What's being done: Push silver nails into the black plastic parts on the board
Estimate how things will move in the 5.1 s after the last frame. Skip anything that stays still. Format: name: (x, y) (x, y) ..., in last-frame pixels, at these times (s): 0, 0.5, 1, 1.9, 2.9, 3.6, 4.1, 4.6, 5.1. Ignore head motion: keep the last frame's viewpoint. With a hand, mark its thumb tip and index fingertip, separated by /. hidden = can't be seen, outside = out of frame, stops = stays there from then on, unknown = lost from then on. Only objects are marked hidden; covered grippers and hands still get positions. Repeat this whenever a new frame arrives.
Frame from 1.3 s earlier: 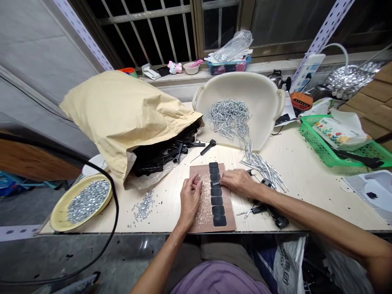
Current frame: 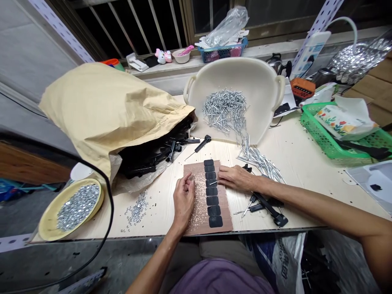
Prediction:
left hand: (194, 182)/(191, 174) (208, 184)/(211, 180) (210, 181)/(211, 182) (202, 181)/(203, 185) (203, 183)/(206, 187) (207, 184)/(203, 195) (199, 182)/(203, 183) (202, 182)/(205, 182) (203, 183)/(205, 181)
right hand: (219, 184)/(222, 184) (223, 184)/(223, 184) (222, 183)/(223, 184) (214, 188)/(213, 182) (217, 184)/(220, 184) (220, 188)/(221, 190) (217, 189)/(211, 183) (215, 188)/(210, 183) (217, 186)/(216, 185)

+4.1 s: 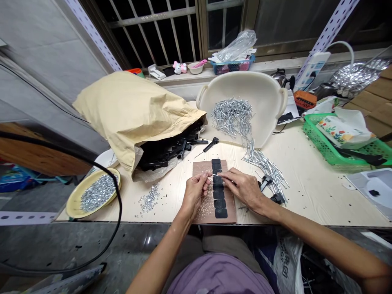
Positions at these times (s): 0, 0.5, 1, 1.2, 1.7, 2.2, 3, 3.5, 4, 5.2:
black plastic part with nail: (222, 176) (220, 176) (222, 176) (223, 176) (224, 177) (227, 178) (228, 164) (224, 192) (224, 167) (242, 182)
left hand: (210, 173)/(212, 175) (212, 173)/(214, 174) (213, 174)/(214, 174) (213, 173)/(213, 175) (213, 174)/(214, 175) (214, 175)/(215, 177) (203, 172)/(207, 180) (200, 173)/(206, 180) (201, 172)/(206, 180) (161, 192)/(163, 191)
right hand: (225, 180)/(219, 176) (223, 180)/(218, 176) (225, 178)/(223, 178) (224, 178)/(224, 178) (224, 178)/(225, 178) (224, 177)/(226, 182) (227, 168)/(229, 170) (226, 182)/(228, 185) (224, 168)/(228, 168) (202, 150)/(203, 151)

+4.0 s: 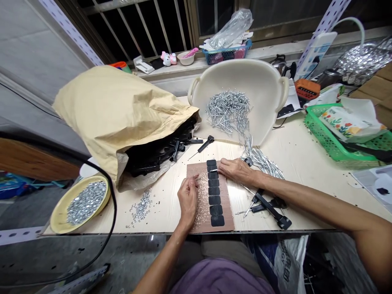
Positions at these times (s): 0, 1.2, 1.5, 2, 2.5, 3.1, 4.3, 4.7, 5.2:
black plastic part with nail: (206, 144) (198, 149) (193, 169) (182, 192) (182, 195) (187, 193) (199, 190) (218, 165) (218, 164)
black plastic part with nail: (220, 169) (239, 186) stops
left hand: (193, 178)/(200, 186) (152, 200)/(155, 197) (153, 195)/(157, 195) (163, 195)/(169, 190) (166, 196)/(170, 192) (171, 194)/(177, 191) (180, 191)/(188, 187) (185, 191)/(189, 184) (193, 192)/(192, 181)
right hand: (220, 170)/(224, 170) (196, 152)/(196, 151) (192, 173)/(183, 168) (181, 197)/(176, 191) (181, 198)/(183, 195) (186, 196)/(190, 196) (196, 192)/(197, 191) (215, 164)/(217, 165) (216, 176)/(216, 180)

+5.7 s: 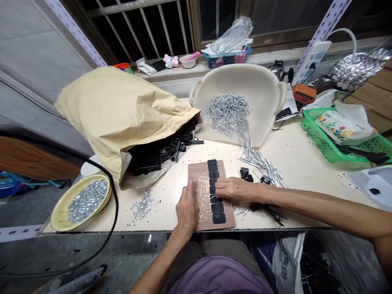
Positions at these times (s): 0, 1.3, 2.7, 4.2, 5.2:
bunch of black plastic parts with nails: (268, 206) (279, 196) hidden hidden hidden
left hand: (191, 193)/(191, 179) (197, 193)/(193, 180) (197, 195)/(195, 182) (186, 194)/(192, 184) (158, 169)/(164, 167)
right hand: (217, 186)/(220, 190) (255, 203)/(242, 193) (263, 207)/(271, 182) (203, 146)/(204, 146) (176, 150)/(175, 151)

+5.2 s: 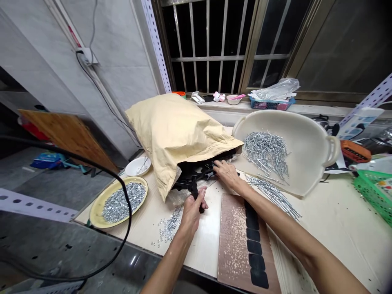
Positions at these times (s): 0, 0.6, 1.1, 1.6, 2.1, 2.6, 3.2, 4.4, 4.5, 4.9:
bunch of black plastic parts: (195, 194) (195, 193) (202, 191) (201, 187) (209, 192) (214, 189) (225, 186) (220, 184) (221, 188) (230, 192)
silver nail: hidden hidden hidden hidden hidden (237, 178) (248, 176) hidden hidden hidden
silver nail: hidden hidden hidden hidden hidden hidden hidden hidden (253, 183) (237, 178)
left hand: (205, 189)/(205, 187) (206, 188)/(204, 184) (212, 190)/(211, 183) (211, 184)/(209, 180) (215, 187)/(217, 188) (228, 194)/(226, 189) (238, 197)/(235, 194) (234, 194)/(232, 189) (232, 197)/(229, 191) (227, 201)/(229, 190)
right hand: (217, 172)/(215, 172) (217, 171)/(217, 170) (219, 167)/(221, 171) (213, 185)/(212, 185) (223, 181)/(218, 174) (242, 176)/(242, 179) (256, 175)/(262, 164) (258, 189)/(258, 190) (259, 189)/(258, 189) (247, 175)/(245, 176)

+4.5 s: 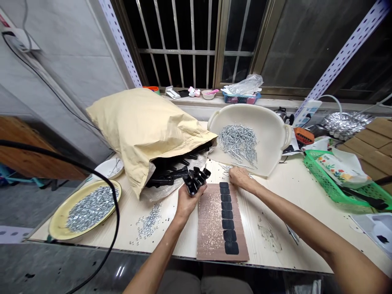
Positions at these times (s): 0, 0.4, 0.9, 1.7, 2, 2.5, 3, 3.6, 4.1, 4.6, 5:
bunch of black plastic parts: (195, 180) (203, 182) (198, 182) (200, 174) (200, 174) (186, 172) (196, 175) (205, 179) (197, 175) stops
silver nail: (227, 172) (207, 168) hidden hidden hidden hidden hidden hidden hidden hidden hidden
silver nail: hidden hidden hidden (212, 161) (206, 167) hidden hidden hidden hidden hidden hidden
silver nail: hidden hidden hidden hidden hidden (234, 168) (234, 165) (205, 169) hidden hidden hidden
silver nail: hidden hidden hidden hidden hidden hidden hidden hidden (241, 166) (210, 168) hidden
left hand: (205, 186)/(203, 182) (201, 191)/(202, 181) (201, 190)/(199, 183) (207, 184)/(203, 184) (207, 184)/(203, 184) (199, 179)/(197, 176) (203, 184)/(198, 185) (210, 189)/(206, 185) (203, 183)/(198, 181) (205, 184)/(201, 183) (204, 186)/(202, 180)
right hand: (232, 176)/(231, 177) (214, 164)/(214, 166) (221, 157)/(220, 154) (219, 155)/(222, 146) (215, 160)/(219, 153) (238, 166)/(238, 169) (237, 165)/(236, 161) (207, 167)/(207, 158) (247, 162)/(247, 165) (225, 164)/(222, 163) (203, 167)/(200, 177)

